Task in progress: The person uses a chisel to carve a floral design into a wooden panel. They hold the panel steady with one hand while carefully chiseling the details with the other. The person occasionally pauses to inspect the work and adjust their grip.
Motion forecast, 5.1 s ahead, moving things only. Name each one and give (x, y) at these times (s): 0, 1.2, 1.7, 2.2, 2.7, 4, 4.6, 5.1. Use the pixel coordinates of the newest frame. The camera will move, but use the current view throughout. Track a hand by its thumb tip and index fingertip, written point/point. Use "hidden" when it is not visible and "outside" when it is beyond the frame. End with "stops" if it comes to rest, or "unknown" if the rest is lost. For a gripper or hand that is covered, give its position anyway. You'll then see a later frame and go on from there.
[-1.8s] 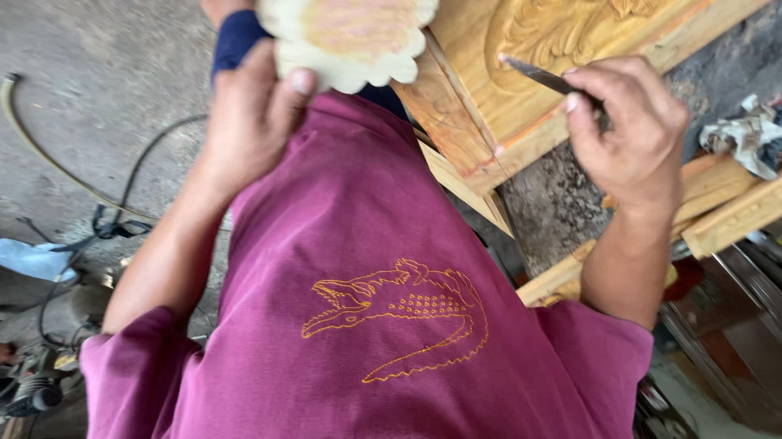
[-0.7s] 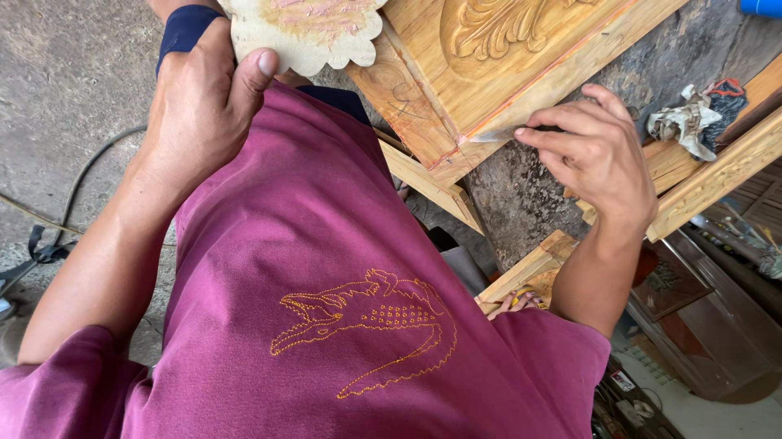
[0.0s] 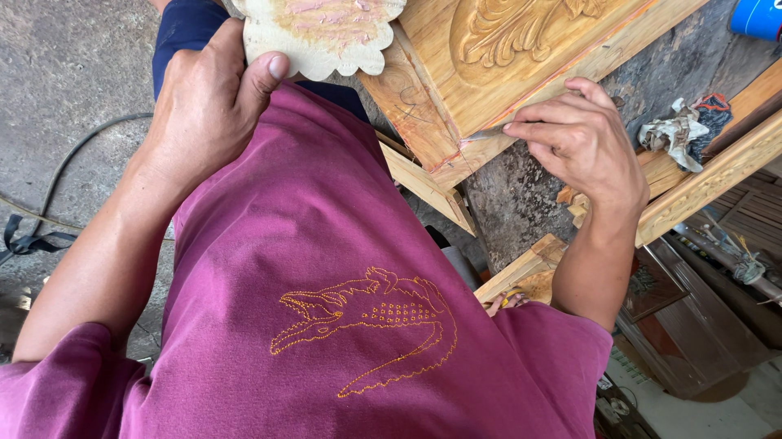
scalloped wooden putty palette: (320, 22) (307, 19) (306, 13) (303, 7) outside outside outside outside
dark-handled knife: (511, 127) (492, 110) (488, 111) (492, 102) (495, 102) (574, 76) (523, 53) (485, 66)
left hand: (284, 56)/(258, 49) (270, 58)/(243, 52) (267, 48)/(239, 44) (265, 46)/(234, 49) (257, 28)/(228, 32) (196, 58)/(231, 64) (273, 100)/(293, 108) (337, 93)/(327, 96)
right hand: (528, 143)/(513, 131) (512, 121)/(491, 110) (504, 122)/(485, 114) (505, 112)/(489, 104) (509, 114)/(495, 104) (573, 80)/(611, 67) (537, 63)/(548, 39) (495, 89)/(513, 49)

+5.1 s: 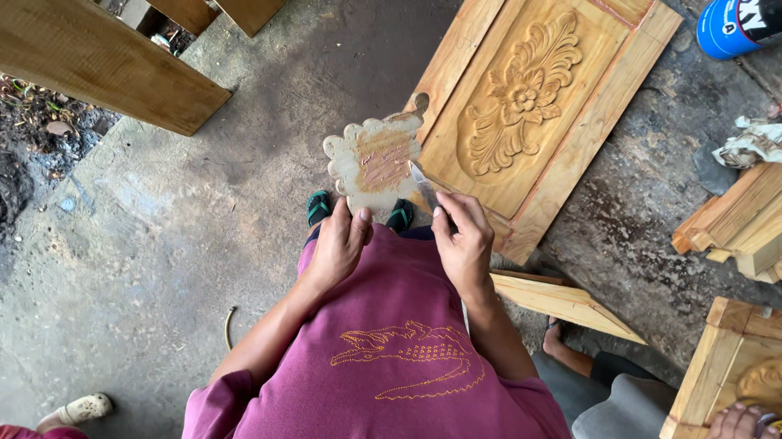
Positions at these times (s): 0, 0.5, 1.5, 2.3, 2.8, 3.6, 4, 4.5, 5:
scalloped wooden putty palette: (375, 165) (370, 173) (294, 192) (267, 190) (282, 190) (484, 273) (504, 306) (506, 331) (522, 311)
dark-handled knife: (431, 198) (418, 209) (380, 246) (365, 234) (415, 263) (468, 330) (471, 352) (472, 355) (455, 357)
left hand: (366, 208)/(362, 213) (364, 224)/(352, 220) (243, 135)/(275, 154) (212, 132)/(247, 146) (226, 144)/(272, 143) (467, 265)/(473, 233) (497, 299)/(510, 268) (497, 321)/(516, 303) (527, 305)/(539, 290)
right hand: (439, 209)/(441, 191) (427, 225)/(428, 210) (382, 246)/(378, 238) (374, 244)/(367, 235) (419, 274)/(424, 268) (458, 344)/(470, 340) (462, 356)/(475, 358) (459, 358)/(469, 361) (439, 361)/(454, 364)

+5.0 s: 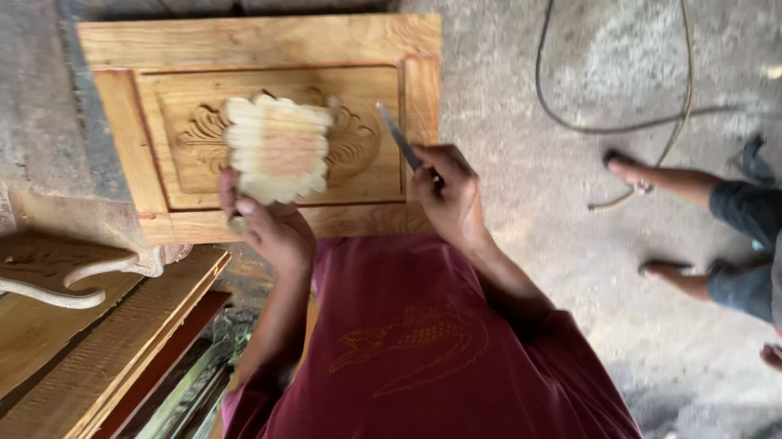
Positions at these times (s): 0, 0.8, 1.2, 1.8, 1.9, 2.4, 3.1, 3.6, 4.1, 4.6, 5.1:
scalloped wooden putty palette: (277, 148) (325, 118) (328, 121) (322, 124) (322, 123) (325, 122) (322, 123) (323, 122) (326, 120) (323, 115) (332, 115)
dark-handled knife: (408, 151) (432, 109) (427, 103) (431, 101) (431, 98) (434, 98) (434, 97) (435, 94) (436, 97) (438, 120) (401, 162)
left hand: (251, 192)/(234, 169) (312, 175)/(298, 136) (318, 176)/(305, 139) (312, 179)/(295, 142) (311, 178)/(294, 141) (312, 178)/(296, 141) (309, 180)/(293, 142) (309, 178)/(294, 140) (311, 178)/(298, 140) (309, 172)/(293, 136) (277, 132)/(277, 103)
right hand: (425, 168)/(417, 148) (435, 141)/(440, 107) (432, 136)/(438, 103) (440, 133)/(434, 107) (442, 134)/(437, 110) (441, 130)/(437, 109) (436, 127)/(436, 105) (438, 122)/(440, 101) (442, 125)/(439, 109) (455, 142)/(447, 113) (412, 176)/(407, 164)

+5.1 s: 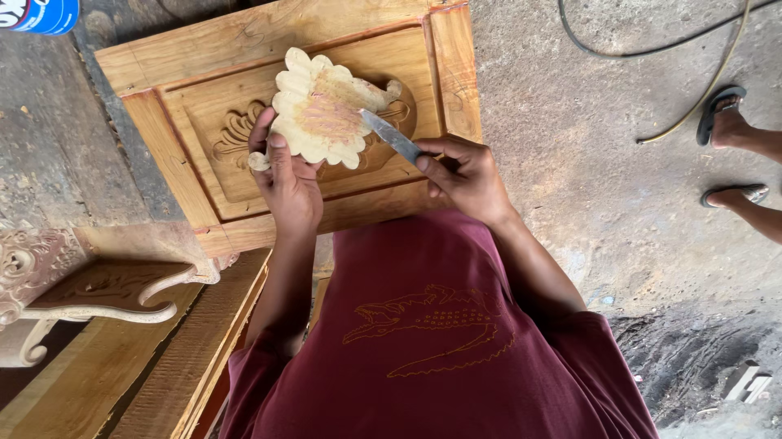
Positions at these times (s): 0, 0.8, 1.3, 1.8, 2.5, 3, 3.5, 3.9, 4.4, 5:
scalloped wooden putty palette: (325, 111) (323, 110) (288, 101) (290, 102) (292, 102) (293, 103) (302, 99) (302, 98) (298, 102) (298, 104)
dark-handled knife: (406, 146) (409, 139) (446, 95) (442, 84) (443, 73) (439, 69) (424, 129) (392, 139) (449, 68) (449, 70)
left hand: (273, 141)/(268, 111) (274, 141)/(264, 113) (248, 147)/(236, 119) (254, 148)/(239, 121) (259, 149)/(244, 120) (262, 150)/(245, 121) (262, 141)/(245, 115) (258, 139)/(243, 112) (258, 145)/(239, 114) (259, 148)/(243, 122)
right hand: (419, 158)/(412, 147) (426, 153)/(421, 137) (458, 122)/(460, 90) (457, 110)/(457, 79) (458, 105)/(458, 74) (451, 97)/(455, 67) (446, 153)/(438, 128) (412, 167)/(397, 150) (456, 103)/(453, 85) (457, 97)/(454, 83)

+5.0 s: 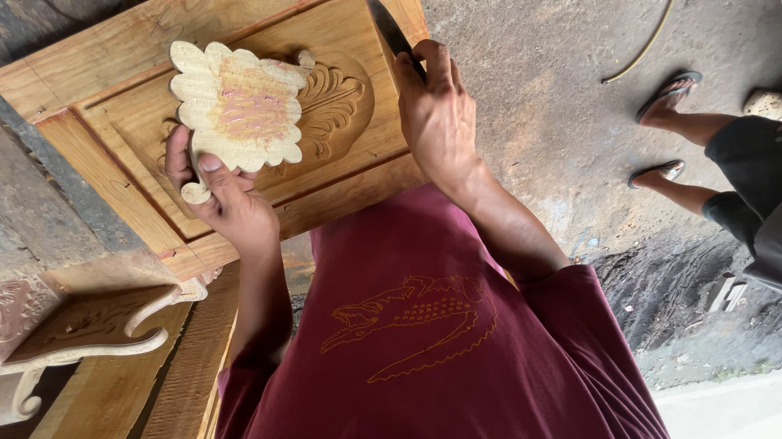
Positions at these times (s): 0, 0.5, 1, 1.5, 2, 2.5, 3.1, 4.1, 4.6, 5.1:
dark-handled knife: (398, 44) (392, 34) (389, 45) (394, 38) (391, 34) (395, 35) (408, 63) (405, 54) (411, 62) (395, 52)
right hand: (412, 72)/(406, 58) (418, 68)/(397, 43) (408, 67)/(399, 47) (410, 70)/(402, 47) (414, 62)/(401, 45) (405, 58)/(403, 49) (422, 85)/(417, 81) (417, 77)/(411, 64) (430, 86)/(421, 67) (422, 82)/(410, 64)

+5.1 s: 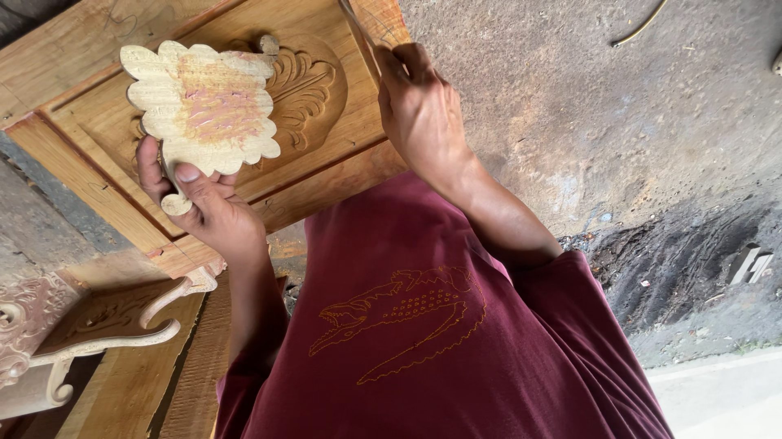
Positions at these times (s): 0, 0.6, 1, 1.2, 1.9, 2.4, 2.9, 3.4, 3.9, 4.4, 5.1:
scalloped wooden putty palette: (204, 107) (227, 107) (229, 106) (229, 107) (228, 112) (229, 110) (231, 112) (230, 111) (227, 114) (227, 115) (230, 108)
dark-handled knife: (368, 41) (366, 113) (331, 137) (326, 136) (384, 53) (386, 62) (386, 56) (383, 49) (390, 57) (390, 71) (395, 70)
left hand: (179, 170)/(152, 145) (192, 165)/(164, 135) (194, 167)/(168, 134) (195, 167)/(168, 135) (195, 172)/(168, 147) (196, 172)/(170, 148) (198, 174)/(171, 147) (197, 174)/(170, 148) (197, 178)/(170, 150) (198, 180)/(167, 149) (199, 173)/(171, 145)
right hand: (399, 72)/(384, 53) (402, 131)/(387, 113) (362, 150)/(344, 131) (357, 147)/(336, 126) (412, 81)/(397, 62) (406, 90)/(398, 79) (408, 82)/(398, 71) (402, 79)/(393, 62) (410, 75)/(398, 73) (411, 89)/(404, 69) (420, 97)/(404, 72)

